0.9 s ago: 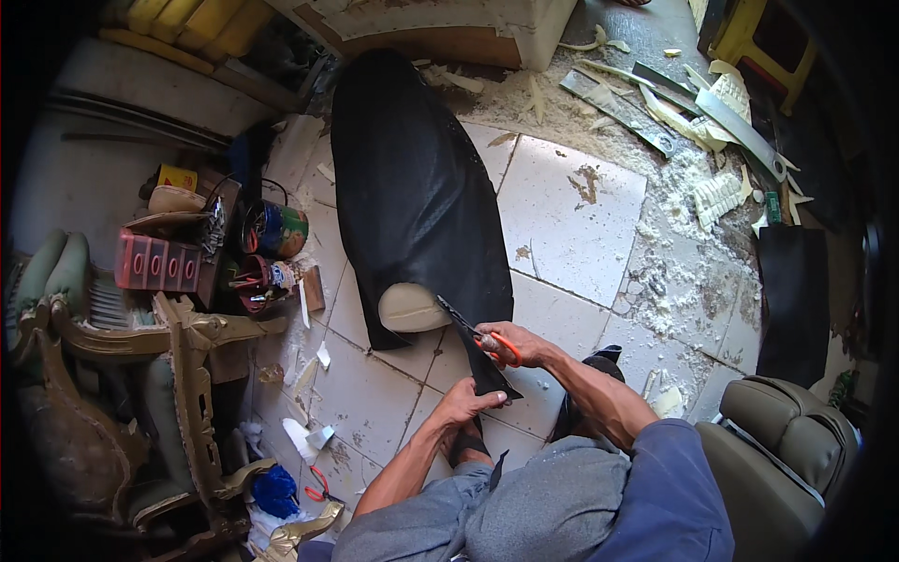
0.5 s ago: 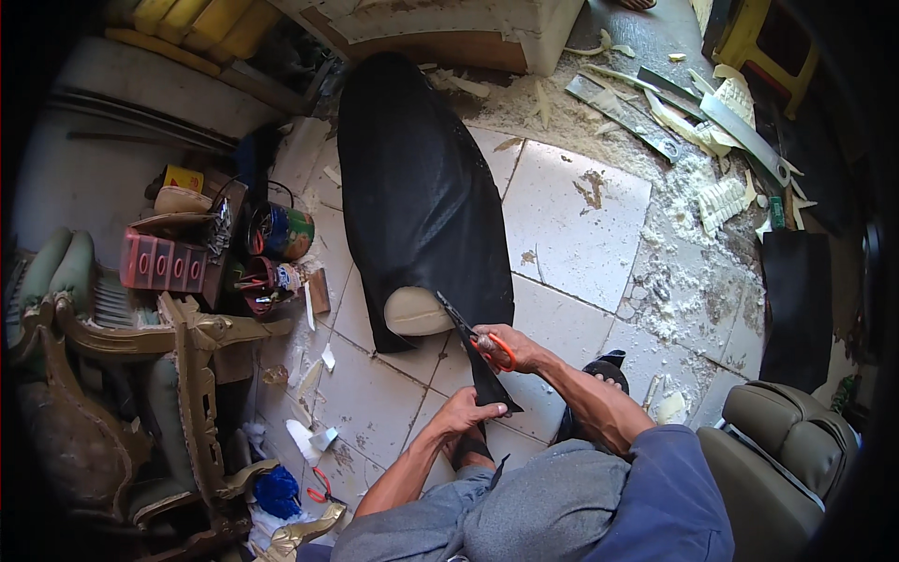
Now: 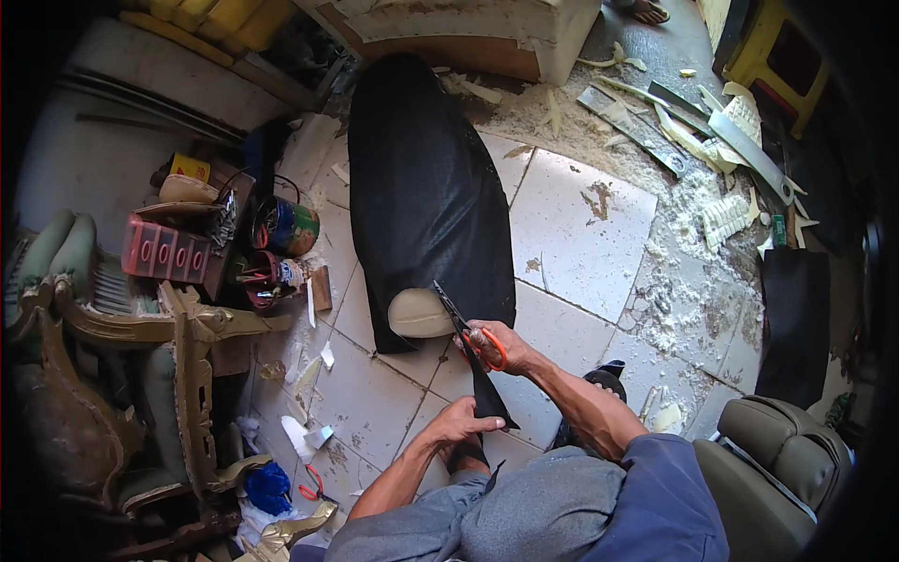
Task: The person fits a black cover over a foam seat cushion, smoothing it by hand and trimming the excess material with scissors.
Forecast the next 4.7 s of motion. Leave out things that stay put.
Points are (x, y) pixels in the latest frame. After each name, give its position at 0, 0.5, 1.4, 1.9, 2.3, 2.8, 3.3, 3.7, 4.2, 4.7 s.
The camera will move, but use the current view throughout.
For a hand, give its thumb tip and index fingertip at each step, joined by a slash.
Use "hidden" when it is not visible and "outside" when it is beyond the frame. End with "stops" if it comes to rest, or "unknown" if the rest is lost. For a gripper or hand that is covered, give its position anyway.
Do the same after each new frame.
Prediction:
orange-handled scissors: (468, 329) (464, 321) (477, 282) (469, 265) (462, 254) (453, 249) (444, 252) (599, 258) (624, 255) (624, 255)
black seat cover: (430, 200) (427, 197) (420, 198) (409, 205) (412, 200) (405, 205) (408, 201) (391, 193) (430, 197) (427, 200)
left hand: (503, 423)/(504, 420) (502, 432)/(507, 424) (522, 436)/(534, 428) (535, 436)/(545, 427) (554, 430)/(564, 419) (566, 430)/(580, 414) (569, 431)/(581, 417) (321, 385)/(322, 364) (295, 350)/(315, 330) (360, 339)/(384, 330)
right hand: (472, 328)/(462, 347) (467, 318)/(460, 340) (474, 283)/(489, 305) (464, 269)/(484, 280) (459, 258)/(485, 267) (447, 253)/(475, 261) (432, 257)/(465, 256) (589, 266)/(606, 259) (455, 355)/(459, 338) (468, 361)/(466, 350)

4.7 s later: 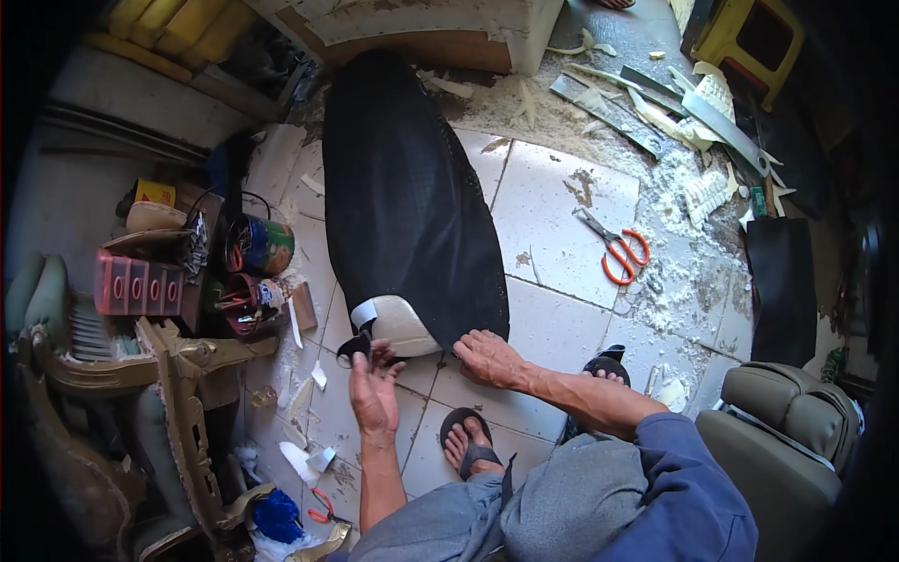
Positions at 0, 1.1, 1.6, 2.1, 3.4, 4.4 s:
orange-handled scissors: (611, 242) (611, 255) (571, 371) (552, 379) (502, 373) (477, 367)
left hand: (355, 357)/(378, 345) (486, 367)/(481, 373) (507, 379)/(507, 387) (511, 381)/(513, 386) (522, 403)/(519, 409) (526, 417)/(518, 423)
right hand: (465, 364)/(463, 354) (619, 264)/(626, 251) (556, 380)/(573, 374) (544, 392)/(560, 385) (500, 380)/(501, 385) (468, 369)/(471, 377)

